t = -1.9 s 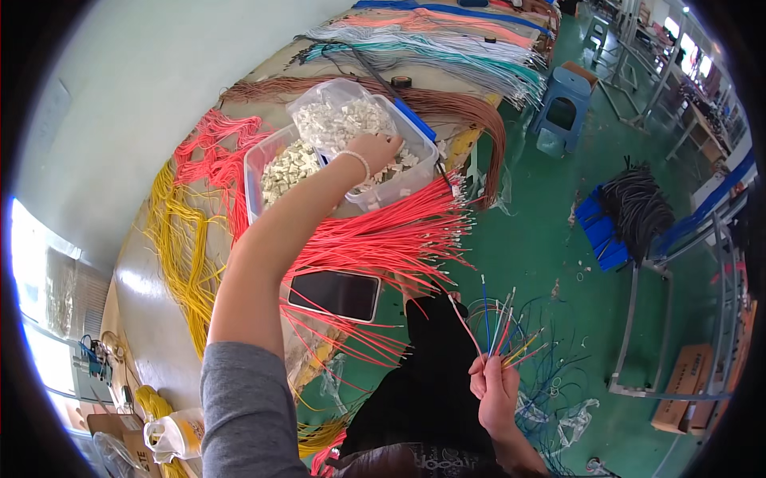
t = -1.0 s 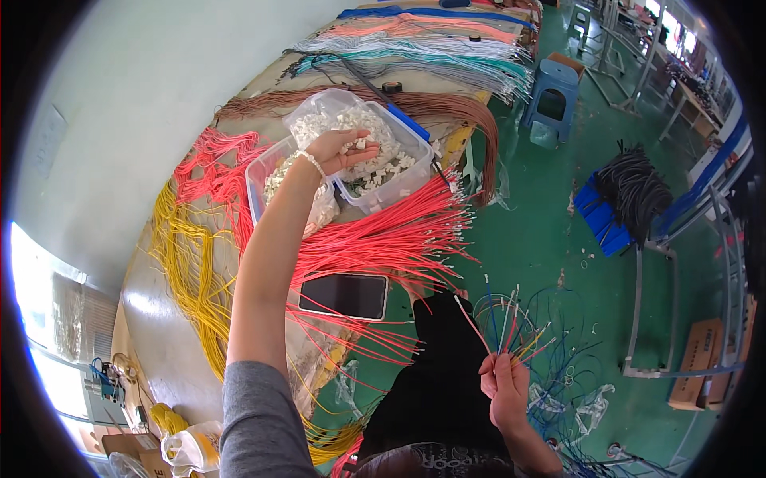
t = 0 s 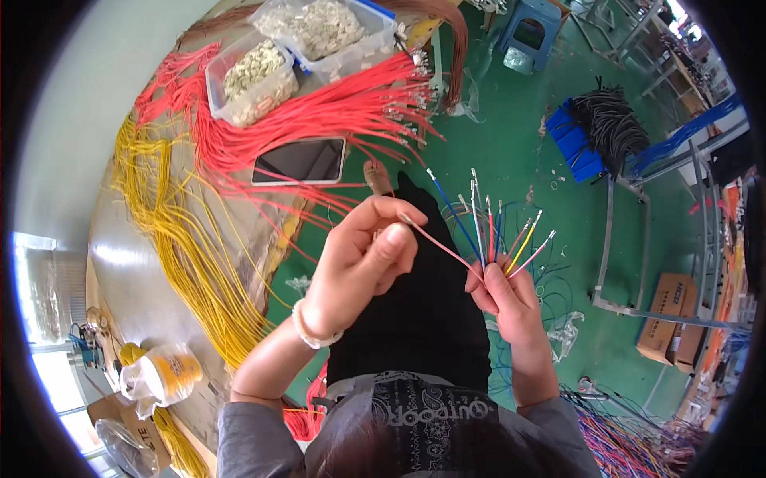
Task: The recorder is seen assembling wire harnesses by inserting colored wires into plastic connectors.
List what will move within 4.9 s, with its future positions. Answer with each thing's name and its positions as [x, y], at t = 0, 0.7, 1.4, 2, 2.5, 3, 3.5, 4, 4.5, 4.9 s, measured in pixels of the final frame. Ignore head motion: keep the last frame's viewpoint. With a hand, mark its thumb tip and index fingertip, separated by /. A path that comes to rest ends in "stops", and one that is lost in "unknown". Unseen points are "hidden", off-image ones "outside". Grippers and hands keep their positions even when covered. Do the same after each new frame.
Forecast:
bundle of multicolored wires: [493, 249] [494, 280] [489, 295] [487, 306] [478, 305] [476, 280] [461, 297] [465, 303] [464, 310] [478, 304]
left hand: [403, 223]/[416, 223] [438, 296]/[436, 293] [414, 298]/[424, 284] [416, 310]/[415, 296] [420, 311]/[421, 298] [353, 274]/[355, 267] [437, 276]/[436, 275] [423, 266]/[425, 269] [441, 287]/[449, 278] [436, 274]/[427, 279]
right hand: [492, 265]/[470, 283] [447, 295]/[450, 286] [446, 303]/[451, 300] [440, 316]/[447, 314] [432, 319]/[445, 321] [471, 281]/[454, 310] [458, 299]/[433, 324] [465, 303]/[428, 301] [461, 319]/[441, 333] [458, 296]/[460, 292]

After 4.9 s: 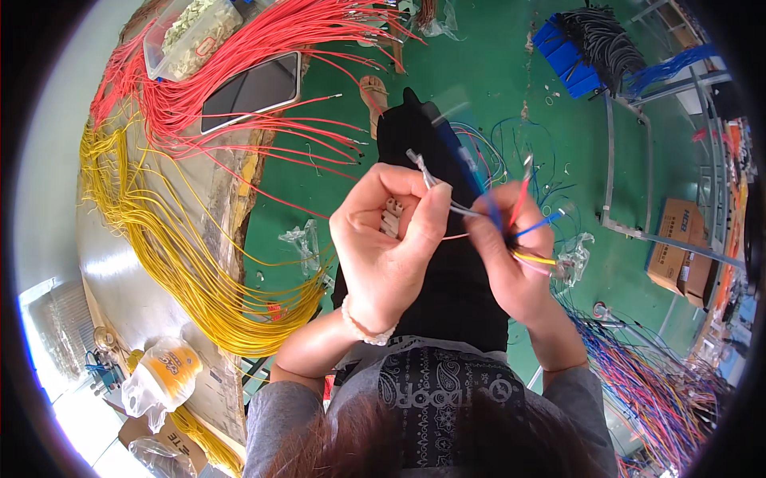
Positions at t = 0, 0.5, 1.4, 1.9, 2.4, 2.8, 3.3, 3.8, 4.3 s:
bundle of multicolored wires: [503, 227] [512, 219] [530, 231] [530, 235] [524, 244] [537, 247] [530, 252] [519, 257] [519, 249]
white two-pin connector: hidden hidden [396, 210] [387, 210] [395, 220] [418, 207] [430, 217] [438, 230] [421, 213]
left hand: [440, 190]/[428, 198] [448, 212]/[441, 215] [399, 205]/[402, 165] [373, 181]/[419, 192] [423, 216]/[420, 214] [412, 206]/[433, 177] [423, 218]/[425, 200] [433, 237]/[435, 214] [418, 216]/[417, 193]
right hand: [474, 218]/[475, 213] [462, 221]/[475, 214] [475, 232]/[479, 224] [473, 240]/[484, 234] [474, 234]/[484, 232] [479, 234]/[484, 230] [472, 243]/[476, 233] [470, 244]/[476, 235] [454, 271]/[474, 243]

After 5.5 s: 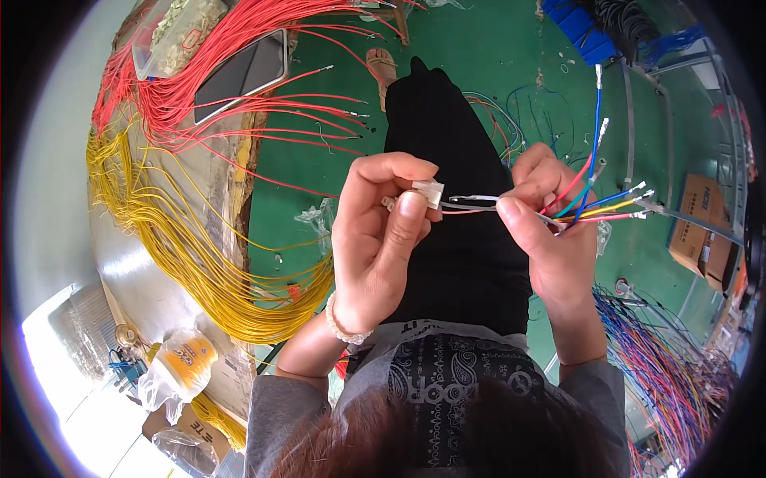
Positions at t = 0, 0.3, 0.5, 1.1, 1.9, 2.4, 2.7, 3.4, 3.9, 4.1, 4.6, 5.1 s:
bundle of multicolored wires: [567, 215] [566, 217] [565, 223] [562, 234] [520, 186] [506, 212] [485, 197] [489, 199] [487, 195] [480, 199] [520, 214] [540, 212]
white two-pin connector: [427, 194] [434, 202] [435, 203] [447, 220] [394, 227] [419, 302] [434, 347] [397, 318] [394, 315] [395, 313] [411, 310] [415, 271]
left hand: [420, 198]/[419, 166] [425, 209]/[421, 189] [425, 209]/[420, 193] [436, 220]/[431, 208] [329, 197]/[339, 199] [470, 210]/[464, 213] [481, 215]/[480, 201] [453, 189]/[449, 184] [452, 189]/[441, 182] [454, 185]/[442, 174] [459, 192]/[446, 184] [397, 165]/[412, 141]
right hand: [502, 209]/[518, 215] [499, 204]/[514, 213] [491, 217]/[507, 213] [484, 227]/[498, 220] [498, 175]/[501, 226] [470, 222]/[459, 241] [458, 230]/[449, 232] [489, 203]/[455, 200] [489, 194]/[466, 204] [479, 206]/[468, 209] [478, 193]/[477, 189] [481, 200]/[491, 197]

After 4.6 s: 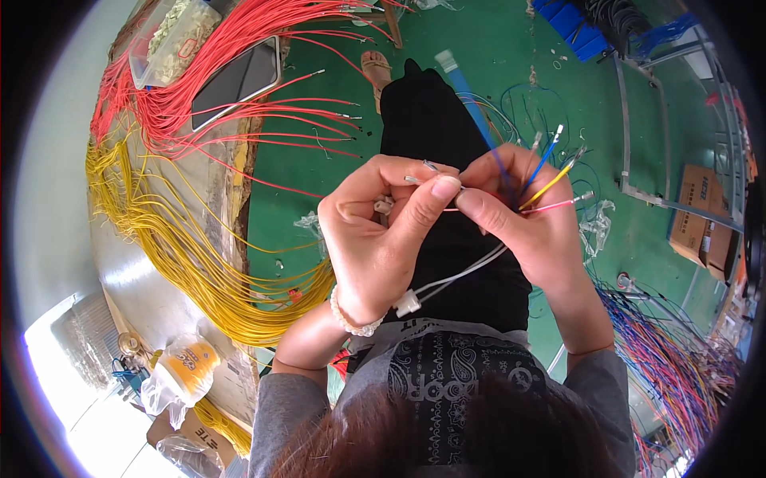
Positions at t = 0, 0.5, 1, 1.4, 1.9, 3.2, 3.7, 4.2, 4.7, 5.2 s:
bundle of multicolored wires: [510, 203] [531, 201] [529, 211] [526, 211] [531, 211] [511, 185] [478, 187] [509, 156] [507, 169] [517, 169]
white two-pin connector: [406, 304] [409, 265] [401, 278] [397, 280] [405, 279] [393, 276] [395, 251] [399, 239] [404, 256] [392, 249]
white two-pin connector: hidden [394, 173] [395, 177] [400, 170] [413, 189] [401, 192] [427, 171] [423, 169] [417, 167] [412, 166]
left hand: [447, 184]/[435, 177] [387, 161]/[401, 138] [381, 163]/[385, 163] [376, 158]/[383, 169] [404, 182]/[392, 181] [399, 172]/[391, 148] [418, 167]/[416, 155] [413, 162]/[404, 154] [425, 166]/[419, 156] [403, 135]/[393, 132]
right hand: [467, 185]/[467, 181] [471, 192]/[482, 189] [470, 200]/[479, 196] [468, 201]/[479, 207] [474, 200]/[488, 211] [494, 169]/[490, 172] [454, 186]/[447, 168] [504, 125]/[473, 144] [446, 178]/[452, 169] [453, 188]/[468, 186]

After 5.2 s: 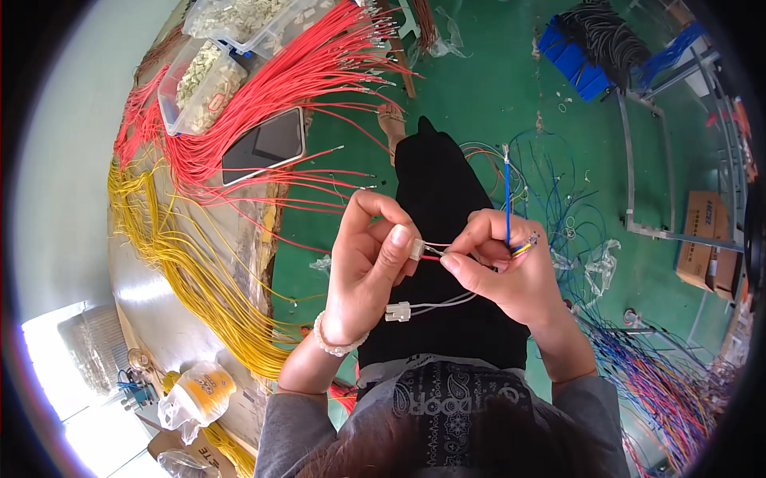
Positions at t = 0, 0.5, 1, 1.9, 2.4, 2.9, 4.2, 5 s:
bundle of multicolored wires: [500, 249] [492, 245] [482, 248] [426, 209] [455, 183] [471, 210] [426, 193] [442, 212]
white two-pin connector: [397, 312] [407, 321] [403, 313] [368, 204] [379, 158] hidden hidden hidden
white two-pin connector: [414, 249] hidden hidden [396, 213] [413, 180] [415, 217] hidden [388, 219]
left hand: [407, 225]/[400, 218] [436, 253]/[420, 242] [428, 250]/[415, 240] [289, 20]/[277, 9] [373, 80]/[375, 80] [430, 230]/[430, 207] [386, 205]/[398, 196] [434, 204]/[430, 198]
right hand: [447, 264]/[460, 261] [441, 270]/[453, 263] [440, 261]/[442, 255] [417, 220]/[423, 223] [434, 183]/[439, 188] [444, 211]/[447, 218] [414, 203]/[413, 210] [427, 251]/[416, 206]

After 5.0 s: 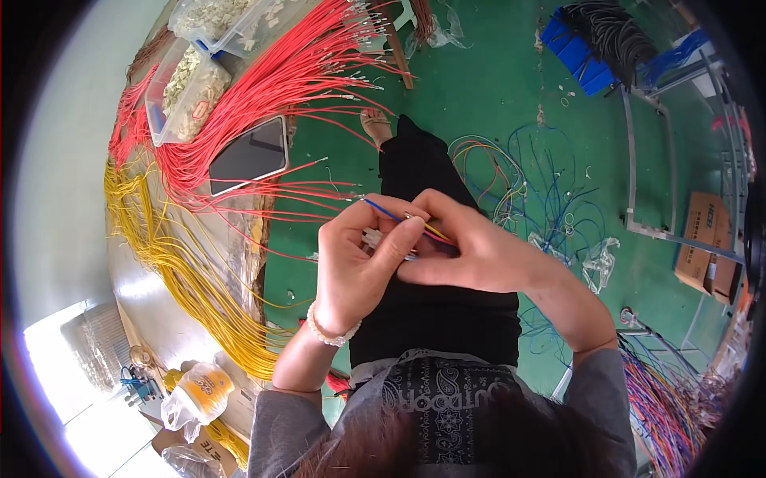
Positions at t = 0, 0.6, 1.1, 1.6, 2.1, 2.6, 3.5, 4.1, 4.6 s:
bundle of multicolored wires: [429, 232] [422, 239] [425, 243] [420, 249] [453, 251] [455, 257] [463, 258] [444, 247] [446, 264]
white two-pin connector: [372, 238] [359, 253] [361, 256] [367, 257] hidden hidden hidden hidden hidden
white two-pin connector: hidden hidden hidden hidden hidden [353, 249] [354, 247] [373, 235] hidden
left hand: [419, 226]/[416, 217] [395, 229]/[399, 224] [402, 241]/[397, 233] [409, 239]/[405, 230] [370, 288]/[349, 228] [350, 262]/[352, 221] [342, 233]/[357, 238] [363, 226]/[373, 224] [396, 251]/[399, 234]
right hand: [411, 273]/[402, 222] [445, 231]/[443, 234] [443, 233]/[444, 234] [439, 239]/[437, 243] [449, 229]/[444, 241] [453, 233]/[445, 243] [465, 229]/[457, 246] [456, 225]/[448, 241] [458, 248]/[450, 250]

